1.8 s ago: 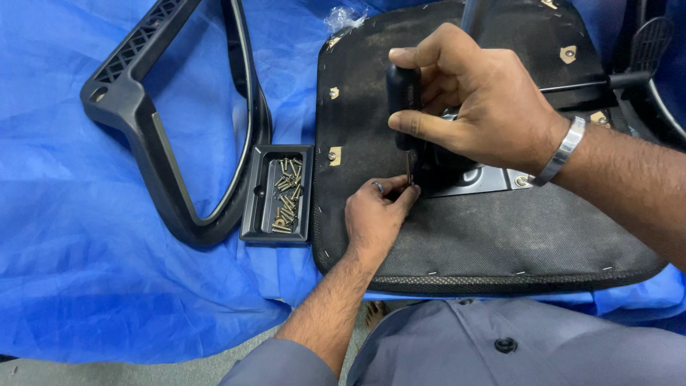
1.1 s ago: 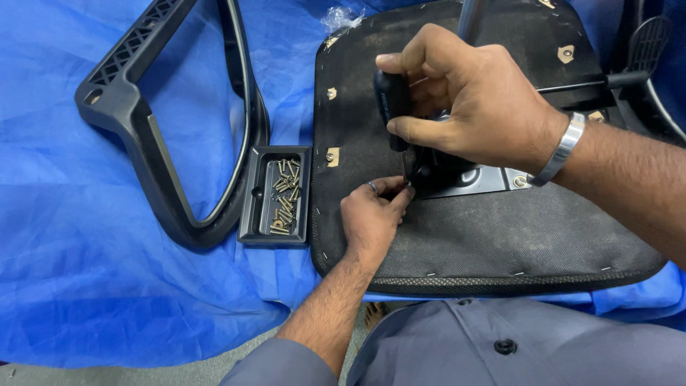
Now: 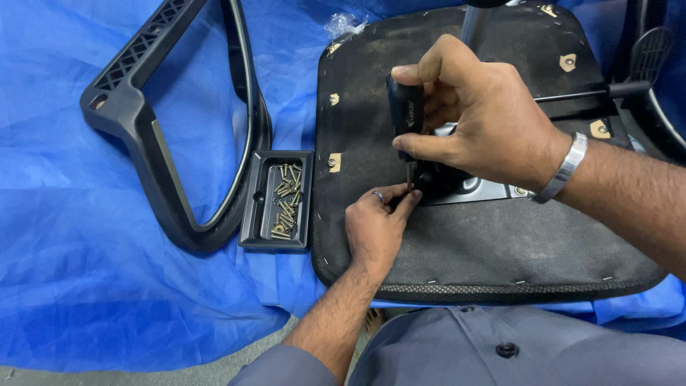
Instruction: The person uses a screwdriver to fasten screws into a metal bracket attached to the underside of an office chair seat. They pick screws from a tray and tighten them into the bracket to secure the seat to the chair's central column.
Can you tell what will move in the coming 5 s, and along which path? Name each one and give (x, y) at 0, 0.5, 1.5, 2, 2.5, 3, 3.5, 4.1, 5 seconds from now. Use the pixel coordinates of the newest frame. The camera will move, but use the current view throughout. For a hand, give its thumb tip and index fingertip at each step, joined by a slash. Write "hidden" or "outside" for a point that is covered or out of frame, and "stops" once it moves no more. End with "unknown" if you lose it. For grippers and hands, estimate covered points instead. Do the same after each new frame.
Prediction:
black-handled screwdriver: (407, 131) (406, 132) (414, 131) (412, 133) (403, 136) (402, 137) (395, 138) (391, 137) (405, 121)
right hand: (399, 142)/(415, 85) (393, 150)/(411, 94) (411, 142)/(426, 79) (408, 146)/(424, 84) (399, 152)/(407, 88) (397, 154)/(398, 91) (397, 151)/(386, 96) (394, 148)/(376, 89) (395, 139)/(396, 65)

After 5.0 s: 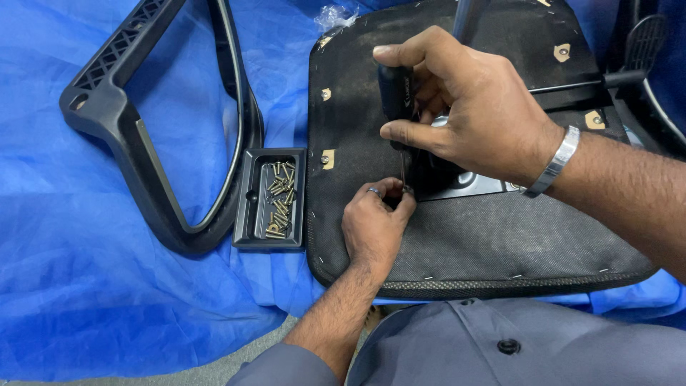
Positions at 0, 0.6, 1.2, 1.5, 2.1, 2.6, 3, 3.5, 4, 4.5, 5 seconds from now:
black-handled screwdriver: (399, 116) (405, 113) (408, 118) (403, 120) (391, 130) (388, 129) (388, 123) (393, 123) (396, 120) (404, 119) (404, 117)
left hand: (410, 195)/(398, 188) (408, 196)/(399, 191) (414, 194)/(401, 190) (413, 195)/(402, 191) (411, 194)/(402, 187) (409, 192)/(401, 183) (412, 193)/(400, 184) (409, 198)/(396, 173) (412, 194)/(395, 176) (413, 193)/(397, 183) (413, 192)/(398, 190)
right hand: (389, 135)/(389, 58) (401, 117)/(401, 41) (414, 124)/(407, 52) (411, 127)/(398, 63) (386, 144)/(375, 86) (382, 145)/(367, 85) (382, 138)/(374, 75) (381, 142)/(384, 71) (391, 131)/(390, 66) (386, 131)/(405, 65) (383, 130)/(410, 66)

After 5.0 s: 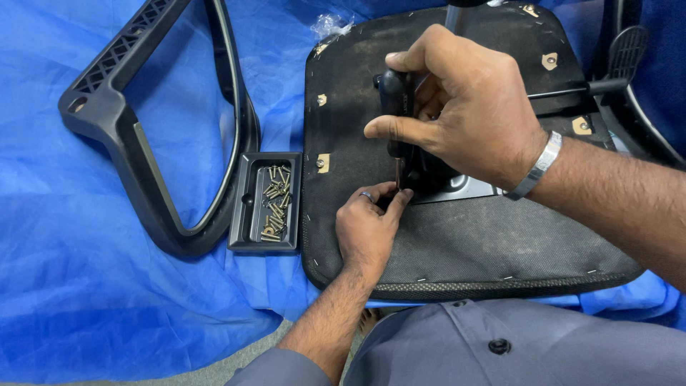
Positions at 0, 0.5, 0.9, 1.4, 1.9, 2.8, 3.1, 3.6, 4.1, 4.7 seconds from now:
black-handled screwdriver: (397, 118) (385, 123) (378, 129) (386, 124) (394, 120) (430, 116) (417, 125) (414, 130) (366, 166) (315, 193)
brass screw with washer: (400, 191) (399, 188) (398, 188) (402, 189) (403, 188) (382, 190) (371, 193) (366, 201) (377, 201) hidden
left hand: (408, 193)/(393, 192) (406, 192)/(391, 190) (405, 191)/(393, 188) (406, 195)/(395, 191) (405, 195)/(396, 192) (391, 195)/(383, 192) (382, 194)/(371, 185) (381, 200)/(374, 196) (383, 206)/(374, 199) (390, 219)/(367, 202)
right hand: (376, 131)/(402, 69) (374, 132)/(383, 75) (378, 139)/(375, 84) (370, 132)/(386, 85) (375, 114)/(391, 61) (423, 99)/(440, 50) (406, 113)/(419, 67) (397, 119)/(414, 76) (350, 183)/(346, 130) (309, 217)/(287, 172)

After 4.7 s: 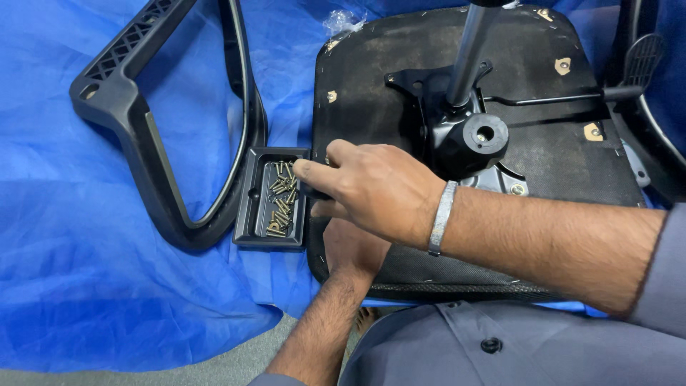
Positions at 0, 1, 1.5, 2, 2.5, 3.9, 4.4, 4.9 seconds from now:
black-handled screwdriver: (327, 188) (341, 179) (334, 184) (431, 132) (336, 176) (465, 147) (486, 111) (479, 127)
left hand: (397, 218)/(375, 200) (394, 204)/(386, 195) (402, 206)/(379, 201) (406, 208)/(395, 192) (407, 210)/(373, 203) (393, 202)/(389, 196) (407, 208)/(392, 191) (404, 208)/(395, 189)
right hand: (320, 211)/(301, 166) (314, 194)/(293, 153) (317, 220)/(295, 181) (423, 135)/(416, 98) (313, 204)/(279, 164) (472, 155)/(477, 112) (452, 142)/(474, 84) (458, 166)/(482, 107)

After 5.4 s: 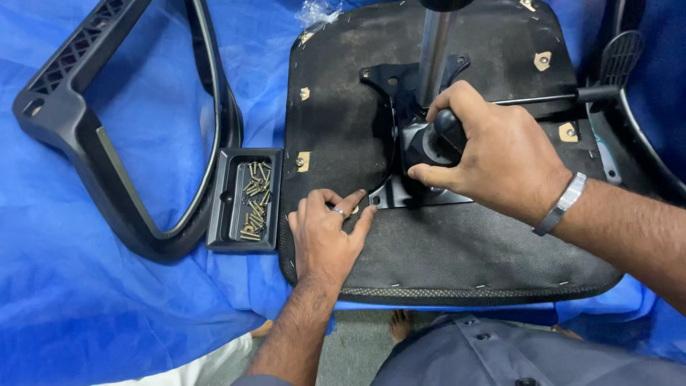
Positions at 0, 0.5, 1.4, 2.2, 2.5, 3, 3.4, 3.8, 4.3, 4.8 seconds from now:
black-handled screwdriver: (448, 142) (456, 136) (453, 137) (457, 138) (458, 138) (452, 136) (455, 142) (435, 136) (433, 131) (451, 117)
brass screw with washer: (354, 209) (357, 208) (362, 208) (354, 208) (351, 209) (342, 209) (338, 206) (343, 209) stops
left hand: (371, 212)/(363, 193) (375, 211)/(364, 193) (380, 209)/(368, 194) (372, 205)/(366, 195) (366, 206)/(355, 192) (337, 215)/(340, 191) (341, 218)/(340, 193) (340, 218)/(344, 204) (343, 211)/(345, 202) (350, 213)/(346, 203)
right hand: (418, 172)/(442, 111) (421, 169)/(446, 109) (424, 165)/(446, 115) (428, 168)/(449, 114) (427, 171)/(449, 114) (417, 169)/(443, 110) (415, 174)/(453, 122) (402, 181)/(436, 119) (414, 181)/(433, 120) (421, 125)/(433, 85)

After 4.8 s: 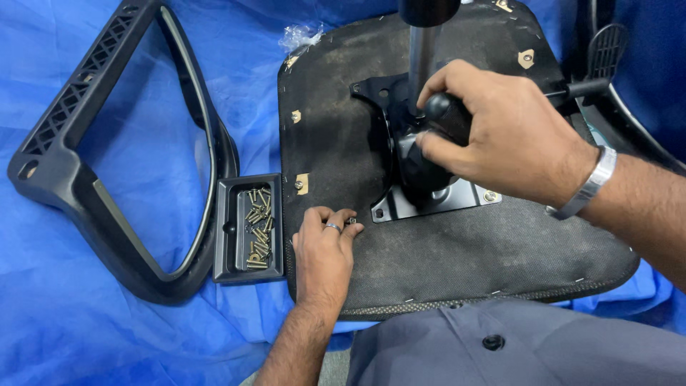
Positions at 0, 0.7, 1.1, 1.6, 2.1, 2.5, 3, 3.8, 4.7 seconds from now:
black-handled screwdriver: (450, 127) (396, 168) (400, 174) (414, 163) (416, 156) (416, 160) (414, 159) (412, 161) (400, 141)
brass screw with washer: (352, 221) (344, 222) (351, 220) (360, 217) (369, 215) (366, 214) (370, 214) (370, 205) hidden
left hand: (357, 227)/(353, 217) (348, 225)/(341, 213) (347, 230)/(340, 225) (382, 214)/(376, 215) (376, 222)/(371, 193) (375, 215)/(364, 184) (367, 220)/(355, 180) (368, 208)/(355, 185) (374, 213)/(369, 208)
right hand: (420, 137)/(428, 96) (361, 126)/(365, 93) (365, 142)/(369, 104) (388, 109)/(398, 78) (407, 101)/(408, 69) (406, 106)/(409, 73) (404, 105)/(405, 72) (396, 112)/(402, 74) (385, 94)/(386, 47)

